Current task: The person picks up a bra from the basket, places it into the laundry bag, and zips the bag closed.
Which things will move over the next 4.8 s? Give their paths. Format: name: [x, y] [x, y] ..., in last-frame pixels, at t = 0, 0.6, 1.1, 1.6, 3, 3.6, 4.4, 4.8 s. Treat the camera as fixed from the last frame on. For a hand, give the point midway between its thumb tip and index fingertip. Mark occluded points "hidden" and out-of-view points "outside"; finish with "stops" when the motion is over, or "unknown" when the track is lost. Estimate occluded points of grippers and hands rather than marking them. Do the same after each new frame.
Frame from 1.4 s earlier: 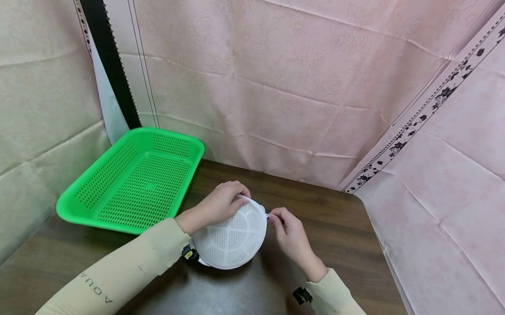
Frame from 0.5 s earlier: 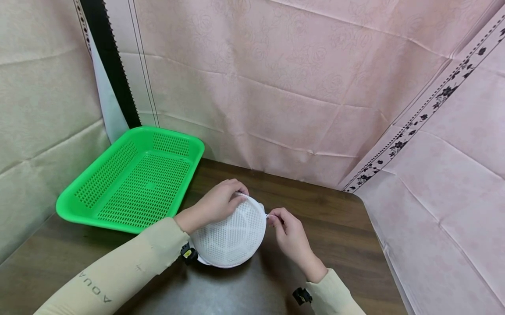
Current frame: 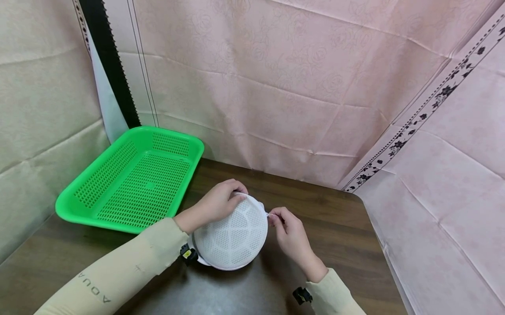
round white mesh laundry bag: [231, 233] [247, 227] [242, 228] [240, 226] [239, 228] [238, 228] stops
left hand: [243, 197] [247, 188] [243, 192] [239, 188] [256, 202] [254, 202] [250, 197] [249, 197]
right hand: [268, 218] [278, 207] [276, 210] [275, 212] [266, 213] stops

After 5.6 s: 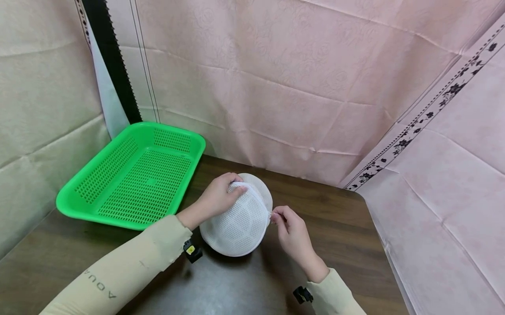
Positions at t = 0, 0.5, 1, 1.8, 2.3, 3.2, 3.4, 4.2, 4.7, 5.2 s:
left hand: [242, 187] [241, 187] [237, 184] [238, 184] [262, 200] [260, 210] [260, 209] [256, 200] [254, 192] [252, 191]

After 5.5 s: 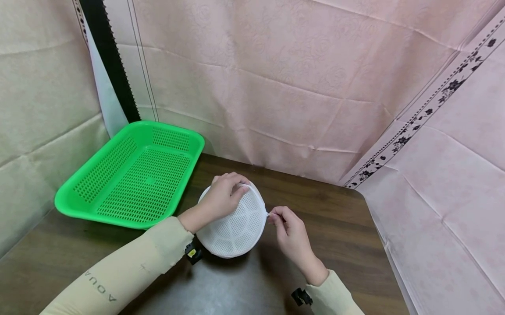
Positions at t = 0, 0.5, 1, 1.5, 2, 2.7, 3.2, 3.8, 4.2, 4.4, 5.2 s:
round white mesh laundry bag: [231, 220] [230, 221] [231, 221] [232, 221] [233, 232] [233, 234] [232, 234] [229, 232] stops
left hand: [248, 188] [243, 186] [239, 183] [242, 184] [263, 208] [261, 212] [259, 211] [253, 205] [251, 203] [251, 202] [247, 198]

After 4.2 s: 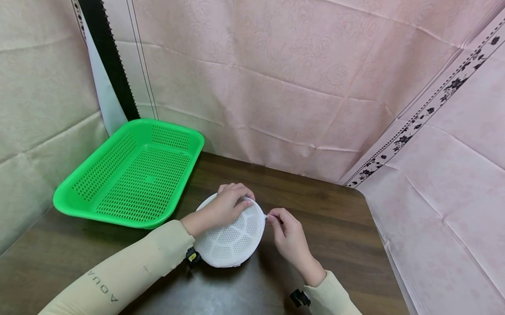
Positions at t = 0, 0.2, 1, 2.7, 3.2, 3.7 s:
left hand: [251, 203] [251, 201] [247, 197] [244, 192] [261, 213] [259, 213]

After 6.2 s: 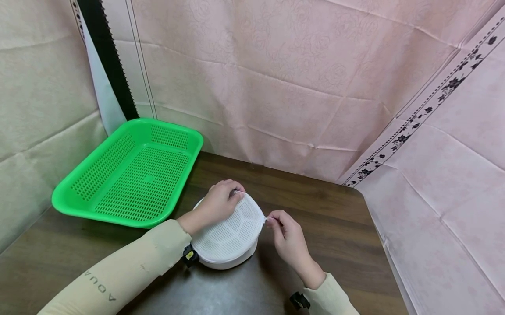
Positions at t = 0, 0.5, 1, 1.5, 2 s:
round white mesh laundry bag: [228, 230] [232, 233] [244, 221] [255, 203] hidden
left hand: [242, 195] [242, 194] [236, 184] [238, 174] unknown
right hand: [266, 222] [271, 217] [276, 212] [282, 199] unknown

